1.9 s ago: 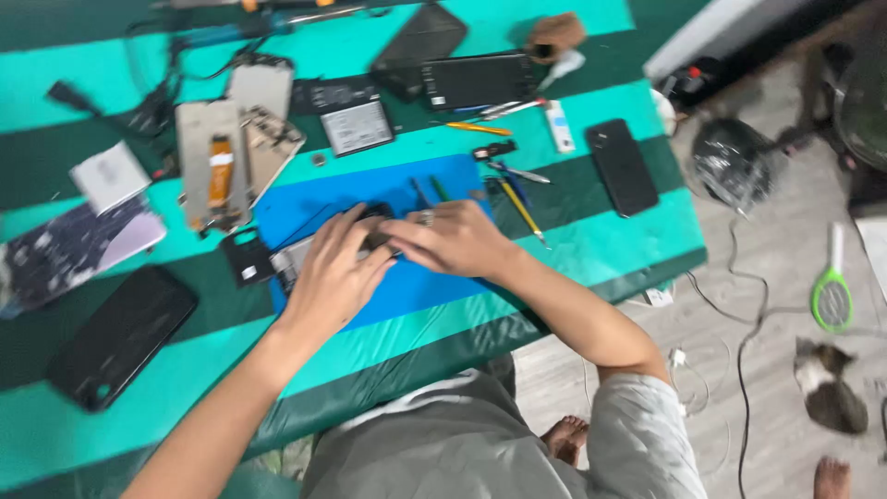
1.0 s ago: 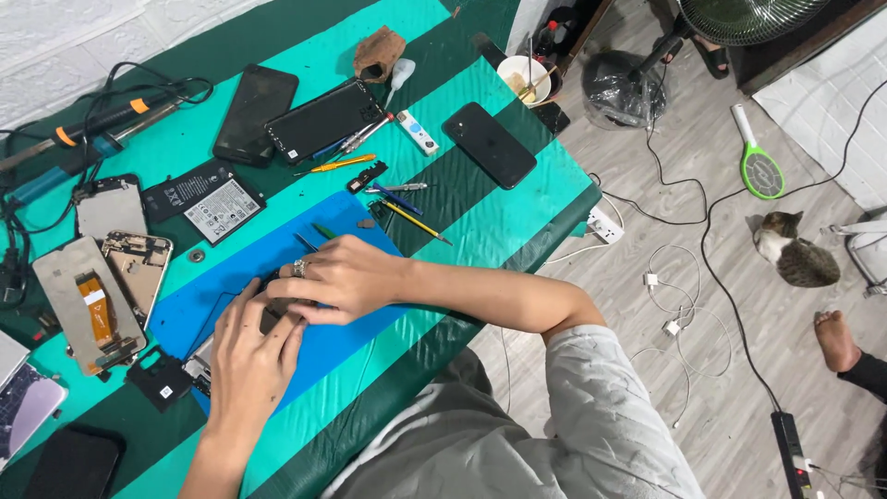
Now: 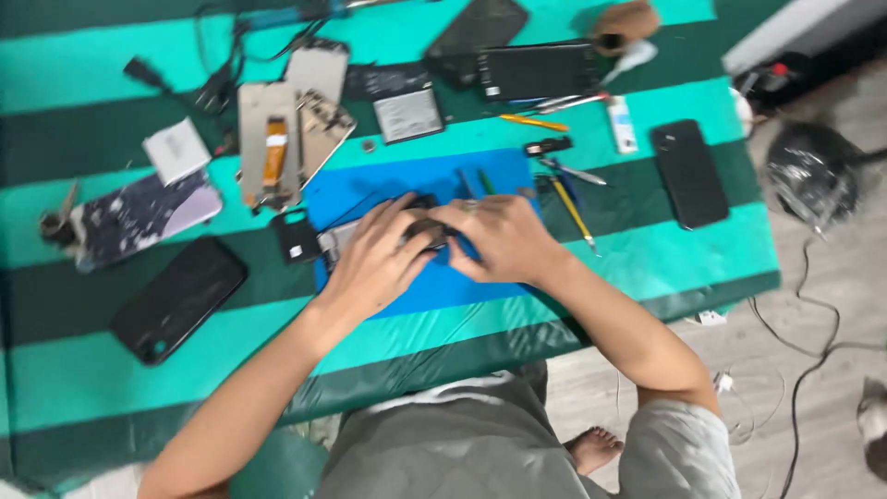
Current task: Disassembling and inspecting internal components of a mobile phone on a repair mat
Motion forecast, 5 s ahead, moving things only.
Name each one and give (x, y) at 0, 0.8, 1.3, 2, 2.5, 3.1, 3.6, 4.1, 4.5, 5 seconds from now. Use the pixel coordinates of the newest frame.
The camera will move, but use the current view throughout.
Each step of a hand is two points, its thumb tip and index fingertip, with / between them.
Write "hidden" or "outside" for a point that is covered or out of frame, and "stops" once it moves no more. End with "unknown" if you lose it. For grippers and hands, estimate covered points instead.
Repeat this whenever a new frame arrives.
left hand: (438, 248)/(437, 233) (427, 244)/(423, 235) (427, 246)/(426, 235) (426, 244)/(425, 234) (426, 245)/(425, 234) (419, 247)/(427, 240) (413, 245)/(427, 241) stops
right hand: (445, 241)/(428, 214) (439, 218)/(427, 200) (437, 224)/(429, 214) (446, 218)/(440, 192) (447, 212)/(442, 178) (448, 210)/(441, 176) (444, 217)/(436, 185) (438, 224)/(437, 209) stops

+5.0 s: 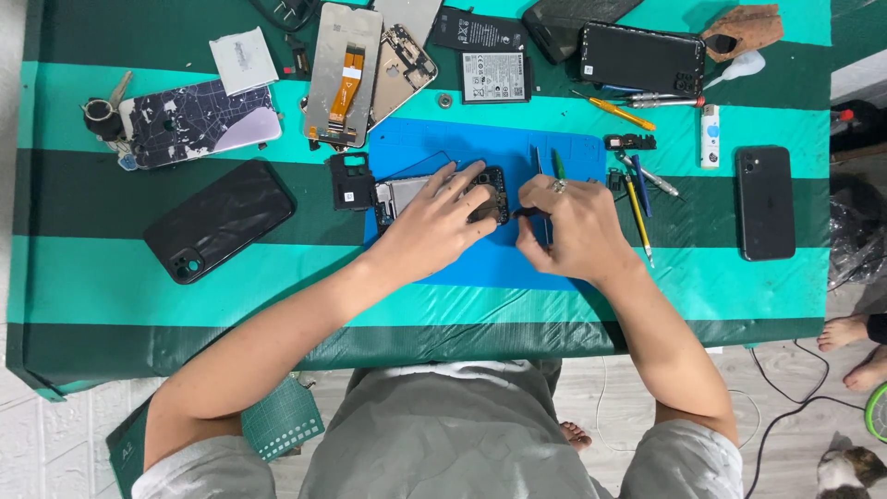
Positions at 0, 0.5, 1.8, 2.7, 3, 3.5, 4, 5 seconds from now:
black precision screwdriver: (529, 211) (535, 205) (540, 203) (542, 198) (543, 198) (541, 200) (529, 212) (530, 210)
right hand: (514, 209)/(520, 197) (519, 201)/(528, 192) (524, 200)/(531, 188) (527, 194)/(537, 182) (528, 192)/(537, 181) (526, 194)/(536, 182) (513, 210)/(519, 198) (511, 206)/(526, 197)

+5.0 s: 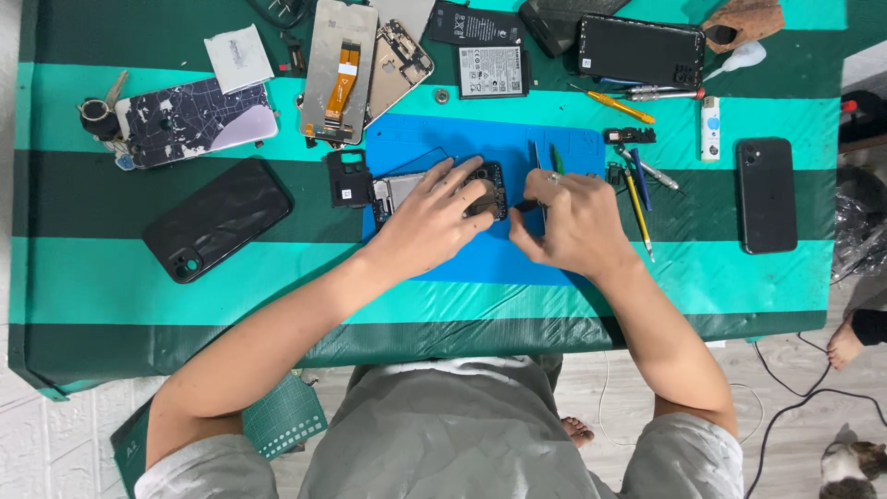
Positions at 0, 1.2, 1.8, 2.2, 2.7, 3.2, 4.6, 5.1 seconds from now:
black precision screwdriver: (528, 205) (531, 204) (543, 200) (537, 198) (596, 165) (595, 173) hidden hidden
metal tweezers: (536, 159) (536, 159) (536, 159) (536, 159) (536, 159) (536, 159) (557, 176) (553, 155)
right hand: (509, 201)/(523, 192) (517, 212)/(528, 192) (522, 196)/(541, 190) (518, 192)/(533, 183) (589, 176)/(582, 131) (594, 191)/(585, 126) (525, 191)/(527, 190) (533, 173)/(516, 188)

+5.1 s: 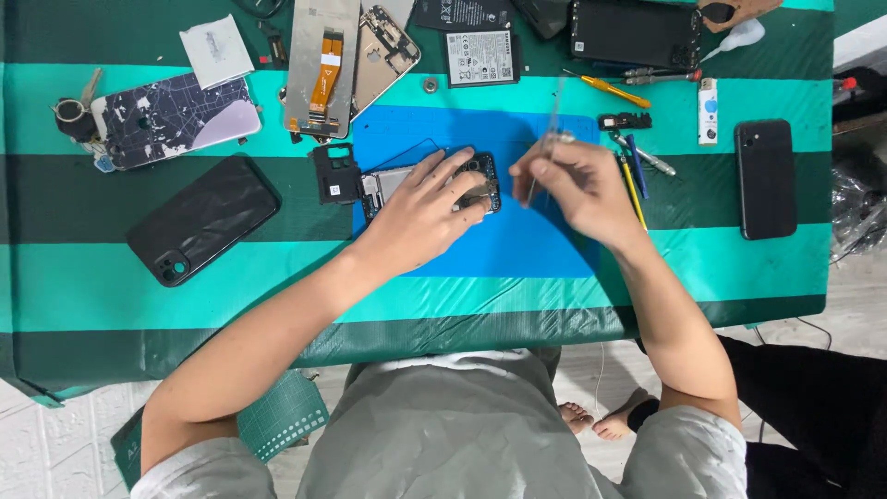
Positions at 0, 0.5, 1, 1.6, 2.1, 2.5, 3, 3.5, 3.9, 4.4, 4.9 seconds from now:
metal tweezers: (545, 146) (557, 147) (554, 143) (557, 149) (556, 153) (551, 148) (545, 143) (542, 153) (536, 173) (540, 166) (528, 185)
left hand: (476, 212)/(481, 210) (476, 211)/(478, 211) (485, 217)/(484, 207) (491, 218)/(492, 196) (492, 221)/(489, 186) (496, 220)/(493, 185) (486, 213)/(483, 181) (481, 209)/(482, 202) stops
right hand: (525, 164)/(508, 180) (527, 168)/(515, 154) (520, 186)/(517, 168) (515, 190)/(516, 158) (512, 201)/(519, 162) (511, 194)/(520, 160) (506, 195)/(513, 160) (510, 195)/(511, 173) (510, 199)/(510, 184) (511, 198)/(512, 185) (509, 203)/(507, 191)

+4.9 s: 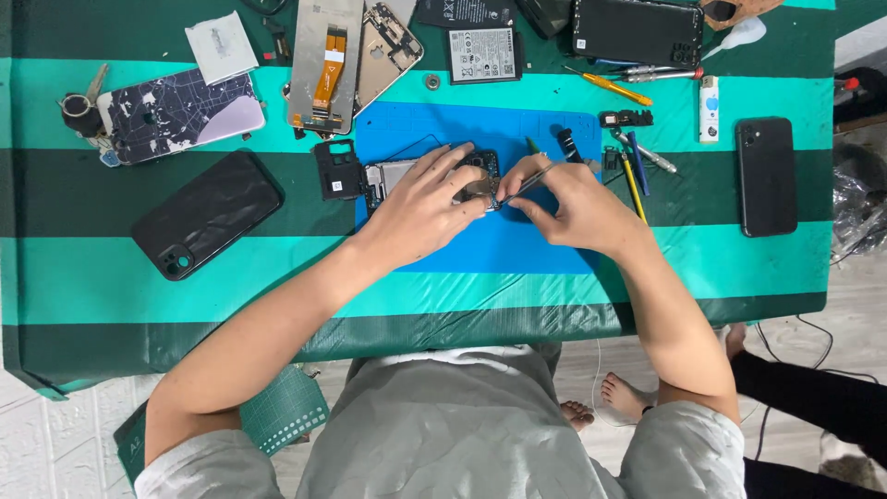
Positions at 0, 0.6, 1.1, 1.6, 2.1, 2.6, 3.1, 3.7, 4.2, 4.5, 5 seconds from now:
metal tweezers: (528, 183) (540, 170) (544, 163) (533, 183) (534, 180) (537, 178) (528, 197) (547, 174) (559, 171) (552, 172) (542, 178)
left hand: (482, 204)/(484, 206) (474, 203)/(484, 206) (476, 205)/(484, 205) (470, 202)/(488, 204) (471, 202)/(487, 205) (472, 201)/(486, 205) (473, 201)/(489, 205) (474, 210)/(480, 206) (396, 285)/(401, 284) (365, 402)/(349, 408) (380, 407)/(363, 387)
right hand: (510, 201)/(507, 188) (511, 199)/(512, 185) (510, 198)/(515, 183) (506, 203)/(502, 190) (509, 202)/(504, 189) (509, 201)/(510, 190) (508, 202)/(503, 204) (513, 196)/(517, 182) (511, 190)/(526, 177) (509, 191)/(521, 177) (508, 194)/(519, 181)

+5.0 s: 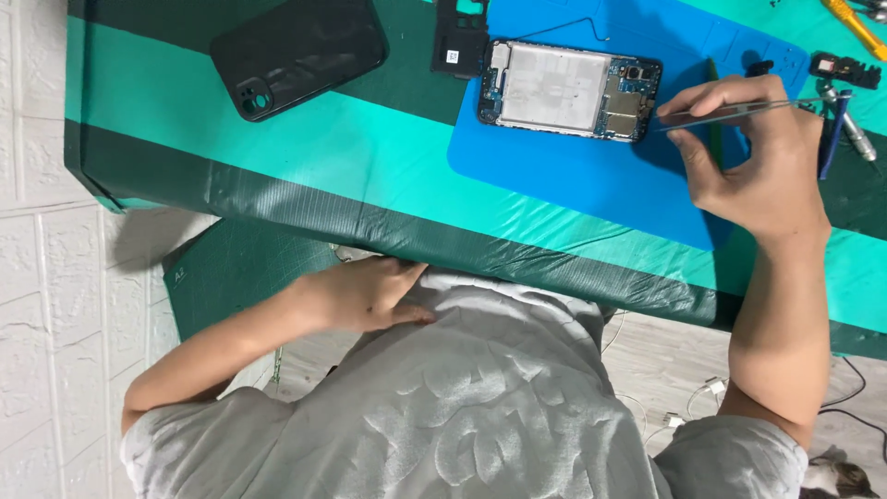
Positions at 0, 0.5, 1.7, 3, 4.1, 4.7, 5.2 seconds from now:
black precision screwdriver: (757, 72) (757, 72) (757, 72) (757, 72) (757, 72) (768, 104) (815, 77)
metal tweezers: (735, 112) (756, 106) outside (850, 44) (874, 57) outside hidden
left hand: (433, 318)/(416, 291) (416, 291)/(469, 296) (551, 216)/(537, 219) (684, 74)/(686, 39) (605, 155)/(659, 82) (608, 155)/(658, 90) (608, 149)/(656, 89)
right hand: (672, 124)/(701, 108) (678, 124)/(708, 109) outside (782, 84)/(785, 90) (881, 95)/outside (780, 111)/(799, 90) (811, 84)/outside

